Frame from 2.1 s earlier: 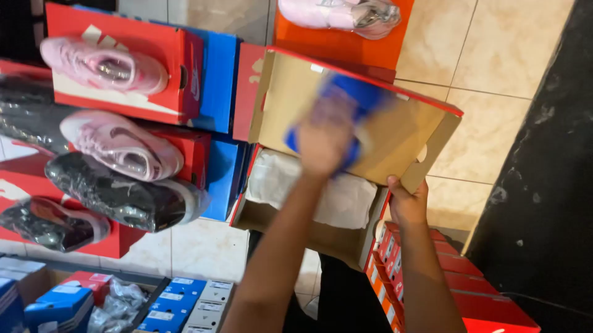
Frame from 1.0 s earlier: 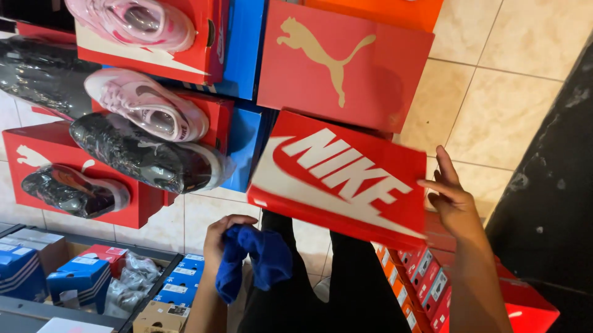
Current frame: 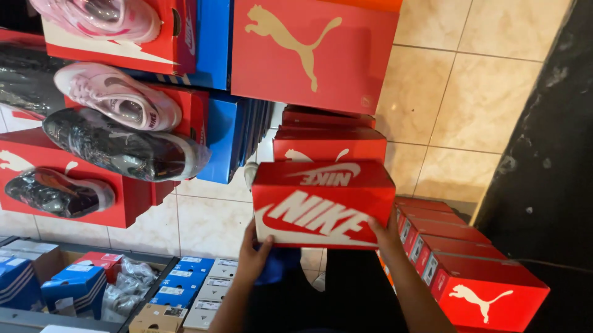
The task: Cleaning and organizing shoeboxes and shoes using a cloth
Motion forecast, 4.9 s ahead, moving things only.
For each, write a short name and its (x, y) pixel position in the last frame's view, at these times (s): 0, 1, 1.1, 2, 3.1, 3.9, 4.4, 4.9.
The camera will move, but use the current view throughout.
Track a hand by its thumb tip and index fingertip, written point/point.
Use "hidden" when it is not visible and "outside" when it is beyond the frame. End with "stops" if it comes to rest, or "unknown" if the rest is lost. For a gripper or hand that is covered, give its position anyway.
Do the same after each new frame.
blue cloth: (278, 265) (276, 186) (327, 170) (472, 179) (518, 292) outside outside outside
red Nike shoebox: (322, 205) (406, 228) (454, 229) (561, 207) (592, 326) stops
left hand: (271, 240)/(259, 218) (330, 192)/(341, 152) (385, 176)/(397, 145) (510, 179)/(493, 170) (543, 313)/(524, 298) outside outside outside
right hand: (371, 220)/(380, 200) (474, 299)/(485, 265) (514, 305)/(515, 277) (491, 203)/(491, 201) (514, 330)/(510, 307) outside outside outside

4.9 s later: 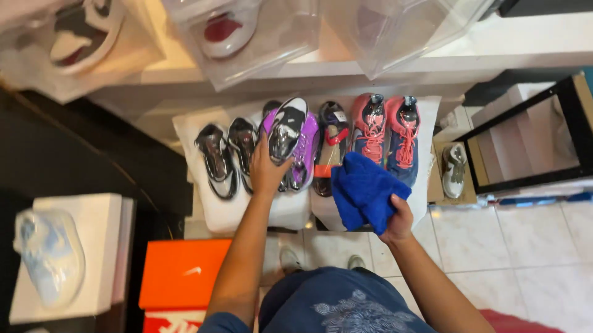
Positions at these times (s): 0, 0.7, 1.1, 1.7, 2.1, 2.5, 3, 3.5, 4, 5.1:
blue cloth: (366, 191) (527, 292) outside outside outside outside outside outside outside outside
black and white Nike sneaker: (287, 130) (504, 328) outside outside outside outside hidden outside outside outside
left hand: (292, 159)/(264, 132) (419, 285)/(425, 242) outside/(460, 284) outside/(496, 326) outside outside outside (480, 286)/(495, 298) (472, 297)/(486, 298) (502, 297)/(507, 272)
right hand: (395, 194)/(383, 179) (489, 306)/(526, 287) outside outside outside outside outside outside outside outside

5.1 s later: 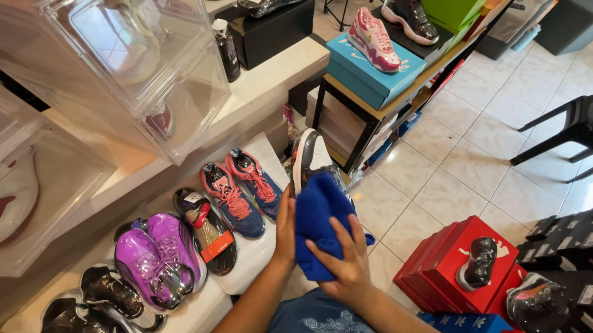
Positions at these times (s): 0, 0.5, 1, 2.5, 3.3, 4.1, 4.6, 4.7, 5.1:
blue cloth: (324, 222) (378, 200) (381, 188) (475, 323) outside outside outside outside outside
black and white Nike sneaker: (315, 171) (339, 232) (343, 253) (388, 315) outside outside outside outside outside
left hand: (290, 203)/(291, 187) (314, 219)/(328, 206) (321, 240)/(335, 220) (393, 253)/(401, 222) outside outside outside outside outside
right hand: (312, 267)/(307, 244) (382, 216)/(370, 208) (379, 209)/(383, 173) (410, 300)/(417, 292) outside outside outside outside outside

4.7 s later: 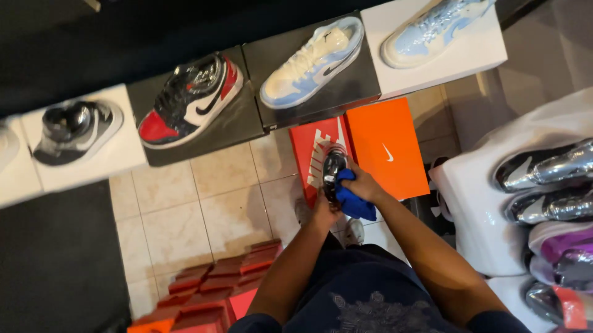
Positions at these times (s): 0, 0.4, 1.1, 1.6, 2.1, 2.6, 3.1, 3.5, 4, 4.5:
blue cloth: (354, 197) (354, 201) (350, 205) outside outside outside outside outside outside outside
black and white Nike sneaker: (334, 173) (334, 148) (303, 164) (303, 164) (303, 164) (303, 164) (303, 164) hidden hidden hidden
left hand: (322, 182)/(336, 191) (335, 171)/(335, 176) (310, 193)/(322, 186) outside outside outside outside outside outside outside
right hand: (341, 183)/(348, 157) (345, 189)/(350, 169) (371, 199)/(367, 175) outside outside outside outside outside outside outside

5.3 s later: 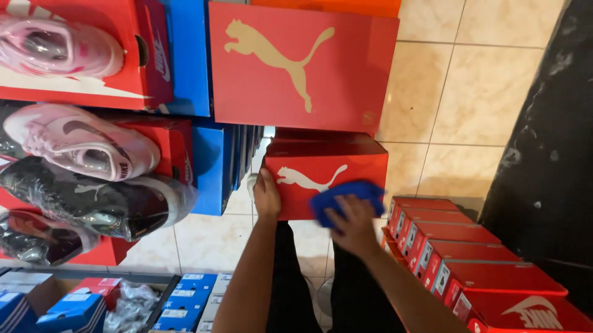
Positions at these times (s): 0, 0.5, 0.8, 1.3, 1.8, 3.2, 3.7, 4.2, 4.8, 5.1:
blue cloth: (347, 202) (353, 203) (379, 169) (323, 219) (305, 269) (298, 196) (336, 134) (333, 139) (273, 133) (328, 137)
red Puma shoebox with white logo: (324, 181) (324, 181) (324, 181) (324, 181) (324, 181) (336, 156) (318, 156) (312, 158) (317, 154) (305, 157)
left hand: (264, 170)/(267, 166) (272, 171)/(271, 166) (287, 175)/(268, 168) (290, 169)/(270, 163) (271, 203)/(254, 184) (323, 221)/(287, 181) (373, 143)/(374, 123) (362, 150)/(364, 132) (294, 132)/(273, 118) (353, 149)/(362, 135)
right hand: (331, 226)/(324, 208) (326, 219)/(330, 197) (380, 167)/(379, 157) (317, 189)/(314, 192) (324, 255)/(310, 260) (389, 165)/(409, 127) (369, 162)/(365, 150) (368, 172)/(362, 155) (368, 169)/(361, 151) (357, 171)/(347, 152)

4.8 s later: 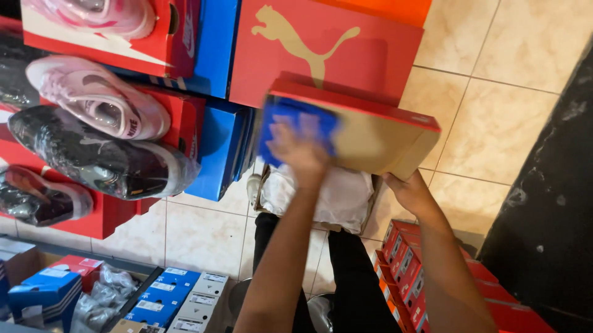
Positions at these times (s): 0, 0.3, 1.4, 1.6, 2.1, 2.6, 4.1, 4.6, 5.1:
blue cloth: (298, 130) (353, 142) (236, 271) (250, 249) (294, 275) (414, 237) (411, 225) (379, 251) (310, 216)
red Puma shoebox with white logo: (335, 159) (324, 161) (312, 207) (316, 212) (359, 227) (497, 214) (476, 205) (467, 205) (467, 205)
left hand: (319, 133)/(301, 115) (376, 158)/(387, 145) (232, 239)/(228, 258) (266, 223)/(244, 201) (294, 250)/(286, 241) (423, 218)/(419, 213) (421, 212)/(417, 206) (389, 237)/(385, 230) (306, 201)/(282, 187)
right hand: (386, 182)/(382, 162) (374, 182)/(368, 161) (372, 215)/(378, 197) (348, 218)/(366, 205) (403, 231)/(405, 198) (523, 211)/(528, 206) (490, 212)/(496, 208) (451, 198)/(471, 206) (378, 214)/(391, 197)

